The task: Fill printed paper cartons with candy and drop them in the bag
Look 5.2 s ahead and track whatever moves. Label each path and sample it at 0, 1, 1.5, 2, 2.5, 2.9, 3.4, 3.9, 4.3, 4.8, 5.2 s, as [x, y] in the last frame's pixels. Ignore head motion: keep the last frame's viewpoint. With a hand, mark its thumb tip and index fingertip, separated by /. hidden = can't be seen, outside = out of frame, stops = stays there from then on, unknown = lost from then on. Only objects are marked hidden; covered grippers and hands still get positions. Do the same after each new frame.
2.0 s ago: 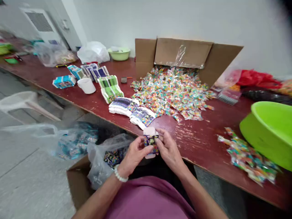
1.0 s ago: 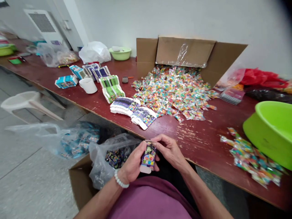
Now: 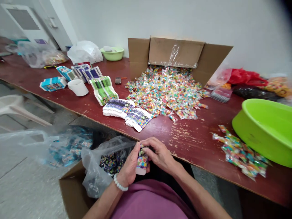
purple printed paper carton: [142, 159] [140, 159] [140, 167] [142, 165] [143, 162] [142, 161] [139, 162] [118, 160] hidden hidden hidden
purple printed paper carton: [142, 120] [142, 120] [142, 120] [142, 120] [142, 120] [142, 120] [142, 120] [142, 120] [141, 124] [144, 125] [148, 133]
right hand: [146, 146]/[143, 145] [152, 150]/[149, 152] [156, 151]/[150, 156] [152, 148]/[147, 146] [147, 151]/[147, 151] [147, 151]/[146, 152] [145, 154]/[142, 156] [150, 123]/[151, 118] [144, 125]/[149, 120] [152, 122]/[154, 123] [154, 130]/[155, 132]

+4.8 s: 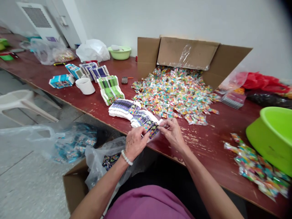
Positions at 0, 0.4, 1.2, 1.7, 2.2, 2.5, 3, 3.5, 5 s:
purple printed paper carton: [151, 130] [158, 140] [164, 148] [166, 156] [159, 168] [162, 171] [160, 176] [157, 175] [144, 155]
clear packet of colorful candy: hidden hidden [164, 132] [164, 132] [164, 132] [164, 132] [164, 132] [164, 132] [158, 129]
left hand: [149, 134]/[147, 135] [165, 149]/[164, 146] [170, 156]/[167, 151] [165, 154]/[160, 146] [157, 154]/[155, 147] [159, 160]/[157, 151] [159, 158]/[157, 155] [153, 150]/[161, 163] [143, 148]/[138, 141]
right hand: [159, 126]/[160, 126] [161, 135]/[162, 138] [165, 145]/[167, 148] [165, 144]/[161, 142] [165, 150]/[163, 155] [165, 151]/[164, 151] [161, 157]/[160, 155] [160, 157]/[158, 159] [164, 130]/[163, 129]

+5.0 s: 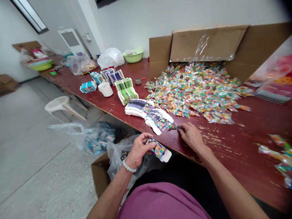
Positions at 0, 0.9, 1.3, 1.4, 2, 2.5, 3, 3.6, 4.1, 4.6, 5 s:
purple printed paper carton: [158, 149] [161, 162] [164, 158] [167, 156] [172, 153] [168, 157] [167, 161] [166, 160] [159, 157] [135, 156] hidden
clear packet of colorful candy: [173, 127] [169, 150] [175, 150] [177, 150] hidden hidden hidden hidden hidden hidden hidden
left hand: [157, 144]/[152, 137] [160, 170]/[166, 159] [165, 163]/[172, 151] [167, 161]/[175, 148] [174, 162]/[180, 151] [169, 141]/[176, 148] [167, 139]/[177, 149] [167, 140]/[176, 144] [160, 143]/[164, 140] [134, 145]/[136, 143] [136, 135]/[137, 131]
right hand: [180, 128]/[178, 127] [176, 149]/[169, 148] [179, 155]/[173, 153] [183, 149]/[178, 148] [179, 149]/[177, 147] [178, 148]/[175, 142] [175, 149]/[173, 151] [172, 150]/[175, 152] [158, 167]/[159, 145] [161, 129]/[168, 118] [166, 123]/[175, 120]

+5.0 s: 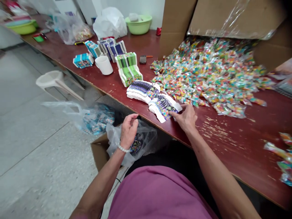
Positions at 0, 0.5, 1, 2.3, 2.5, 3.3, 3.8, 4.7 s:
purple printed paper carton: [169, 111] [176, 128] [184, 134] [179, 150] [175, 150] [176, 149] [177, 153] [164, 142]
clear packet of colorful candy: hidden hidden hidden hidden hidden hidden [214, 112] [189, 127]
left hand: [137, 121]/[138, 116] [176, 124]/[184, 131] [195, 149]/[189, 139] [182, 138]/[174, 129] [176, 129]/[183, 138] [175, 129]/[182, 132] [182, 141]/[182, 138] [166, 143]/[164, 135]
right hand: [170, 111]/[181, 108] [189, 114]/[188, 116] [176, 132]/[175, 127] [185, 136]/[183, 138] [184, 136]/[179, 138] [181, 137]/[180, 139] [212, 109]/[208, 109] [196, 127]/[194, 124]

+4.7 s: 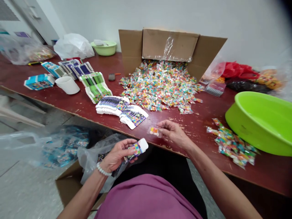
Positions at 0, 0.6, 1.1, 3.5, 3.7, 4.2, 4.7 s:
purple printed paper carton: [135, 150] [144, 159] [141, 155] hidden hidden hidden hidden
purple printed paper carton: [137, 118] [137, 118] [137, 118] [138, 118] [138, 133] [139, 142] [142, 142]
clear packet of colorful candy: [154, 131] [151, 151] hidden hidden hidden hidden hidden
left hand: [137, 151]/[137, 144] [148, 160]/[146, 154] [140, 140]/[148, 146] [117, 143]/[115, 137] [125, 137]/[128, 133] [150, 155]/[150, 150] [147, 144]/[144, 137]
right hand: [158, 129]/[157, 127] [154, 145]/[149, 146] [148, 147]/[148, 139] [145, 114]/[149, 116] [145, 120]/[148, 121] [139, 144]/[138, 132] [145, 136]/[141, 129]

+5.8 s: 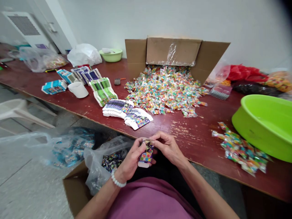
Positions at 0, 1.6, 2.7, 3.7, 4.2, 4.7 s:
purple printed paper carton: [146, 154] [141, 167] [147, 154] [144, 161] [143, 158] [129, 156]
left hand: [146, 143]/[148, 142] [143, 167]/[143, 160] [148, 142]/[155, 147] [144, 142]/[154, 144] [142, 146]/[146, 143] [120, 147]/[125, 147]

